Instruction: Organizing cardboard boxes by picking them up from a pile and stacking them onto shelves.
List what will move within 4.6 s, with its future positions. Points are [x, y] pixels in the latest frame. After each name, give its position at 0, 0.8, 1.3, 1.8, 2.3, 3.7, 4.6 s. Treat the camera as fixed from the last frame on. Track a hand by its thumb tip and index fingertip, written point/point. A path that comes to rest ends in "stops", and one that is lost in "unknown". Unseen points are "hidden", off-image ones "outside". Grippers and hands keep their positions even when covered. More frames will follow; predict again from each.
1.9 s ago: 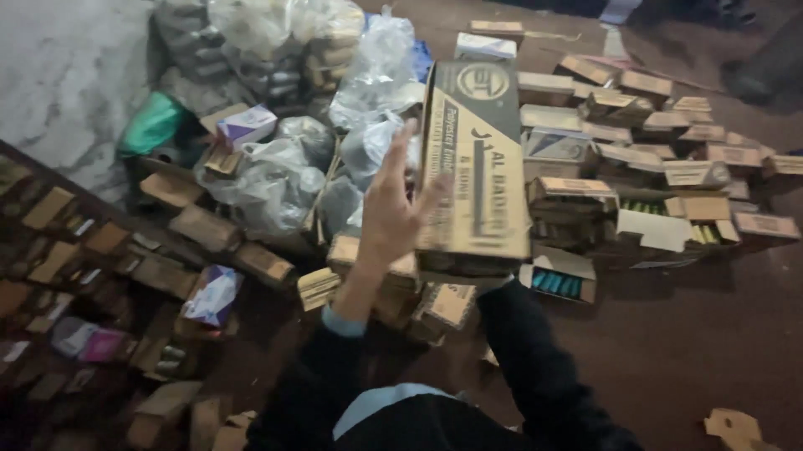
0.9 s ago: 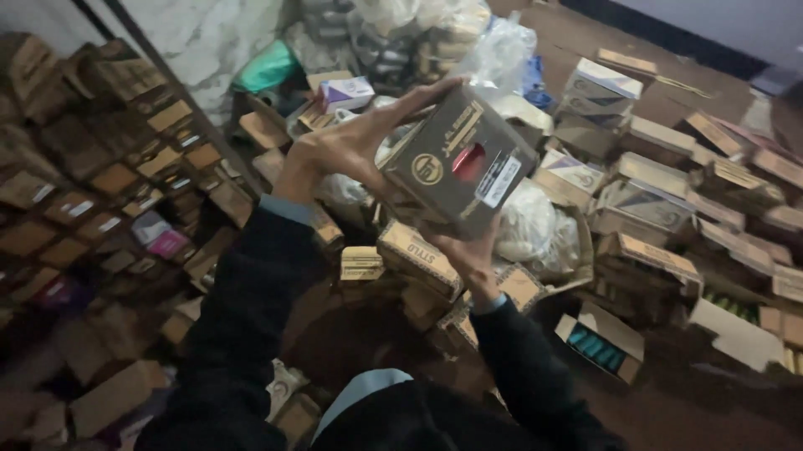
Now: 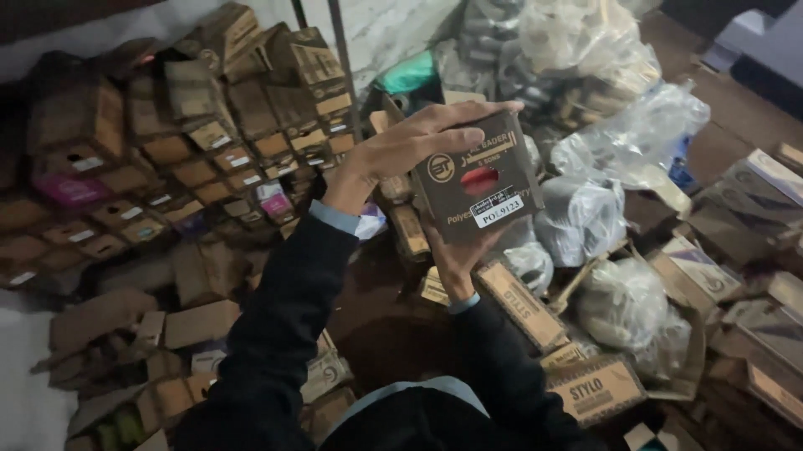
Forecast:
black and tan Al Bader thread box: [474, 173] [368, 94] [292, 59] outside outside outside outside
left hand: [483, 132]/[520, 103] [348, 40]/[382, 24] outside outside [182, 2]/outside outside unknown
right hand: [417, 204]/[515, 189] [329, 145]/[366, 111] [320, 125]/[263, 115] [211, 39]/[168, 27] [167, 36]/[184, 18] outside outside

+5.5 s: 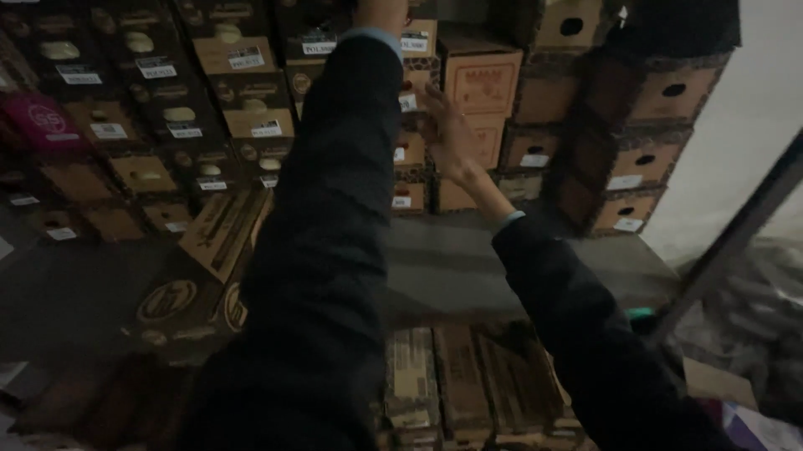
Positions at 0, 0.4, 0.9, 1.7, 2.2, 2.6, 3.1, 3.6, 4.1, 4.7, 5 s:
right hand: [423, 118]/[417, 86] [449, 135]/[446, 86] [438, 228]/[448, 177] [526, 402]/[543, 329] outside/[710, 386] outside outside unknown

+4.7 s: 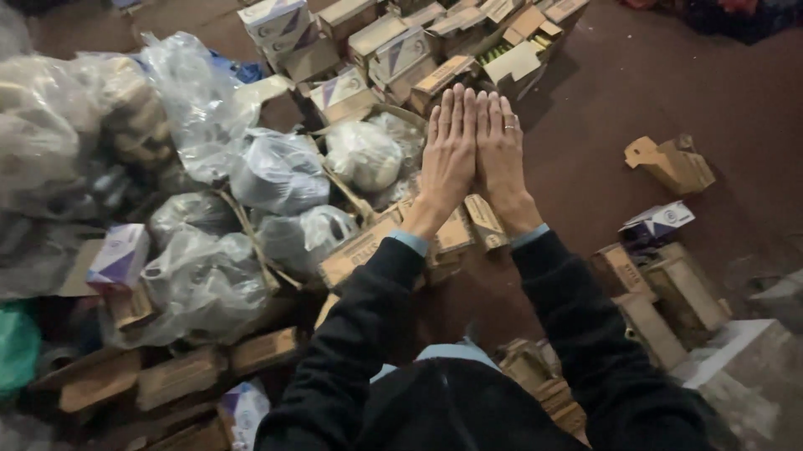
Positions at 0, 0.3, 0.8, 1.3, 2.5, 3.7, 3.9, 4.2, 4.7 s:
black and tan Al Bader thread box: [486, 222] [486, 222] [486, 222] [486, 222] [486, 222] [486, 222] [482, 222] [488, 209] [511, 194]
left hand: [469, 134]/[471, 93] [515, 130]/[519, 92] [531, 135]/[535, 105] [543, 123]/[545, 97] [505, 186]/[497, 172] [485, 225]/[477, 212] [487, 231]/[479, 219] [494, 227]/[483, 215] [498, 194]/[511, 193]
right hand: [476, 130]/[479, 96] [524, 124]/[521, 95] [535, 138]/[533, 113] [544, 131]/[544, 107] [506, 190]/[507, 173] [481, 228]/[483, 202] [476, 227]/[482, 202] [481, 215]/[485, 189] [520, 170]/[526, 150]

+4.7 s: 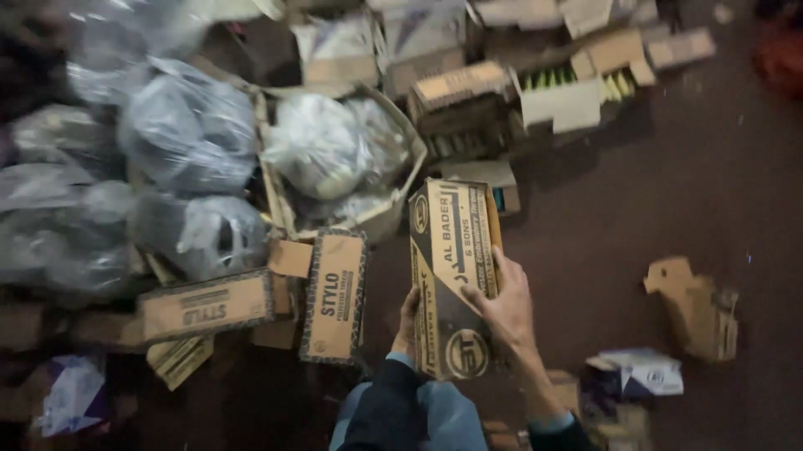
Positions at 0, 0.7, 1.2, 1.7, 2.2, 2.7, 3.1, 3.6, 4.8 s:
black and tan Al Bader thread box: [454, 278] [420, 158] [428, 153] [373, 172] [246, 186] outside outside outside hidden
left hand: [423, 285]/[451, 282] [429, 228]/[466, 197] [379, 241]/[434, 190] [289, 305]/[356, 229] [97, 340]/[177, 247] outside unknown
right hand: [457, 286]/[492, 246] outside/[309, 354] [555, 332]/[579, 265] [467, 347]/[492, 228] [196, 325]/[132, 200] outside outside unknown

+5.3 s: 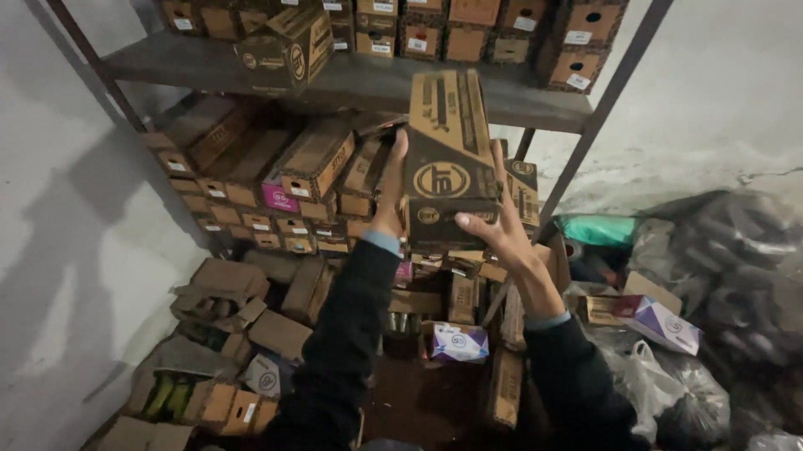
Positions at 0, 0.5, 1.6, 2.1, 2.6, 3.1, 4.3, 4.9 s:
black and tan Al Bader thread box: [449, 157] [422, 63] [411, 62] [411, 62] [411, 62] [411, 62] hidden hidden
left hand: [406, 121]/[409, 122] [398, 41]/[393, 43] [420, 247]/[424, 210] [445, 280]/[441, 247] [455, 277]/[449, 245] [489, 281]/[487, 248] [611, 425]/[651, 409] outside
right hand: [447, 217]/[493, 139] [431, 88]/[459, 63] [430, 250]/[430, 223] [424, 292]/[439, 257] [438, 294]/[453, 258] [472, 297]/[493, 259] outside/[649, 432] outside

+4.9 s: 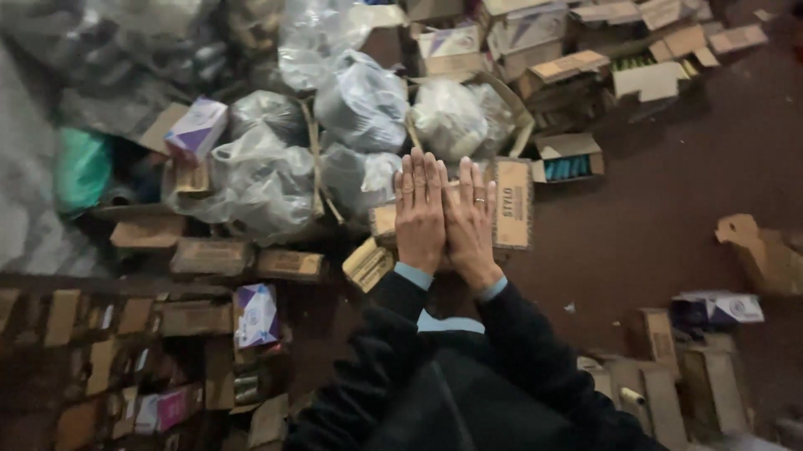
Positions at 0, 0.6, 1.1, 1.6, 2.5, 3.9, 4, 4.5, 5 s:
brown Stylo thread box: [390, 222] [390, 222] [390, 222] [426, 209] [428, 212] [422, 215] stops
left hand: [432, 189]/[428, 157] [461, 196]/[478, 158] [432, 216]/[437, 185] [465, 218]/[448, 183] [440, 235]/[438, 194] [400, 221]/[384, 202] [393, 220]/[380, 204] [389, 215]/[382, 205] [386, 218]/[385, 211]
right hand: [444, 203]/[437, 165] [495, 224]/[520, 177] [504, 230]/[530, 188] [511, 209]/[526, 168] [477, 229]/[473, 186] [464, 228]/[449, 184] [461, 229]/[447, 186] [460, 231]/[444, 185] [459, 231]/[438, 186]

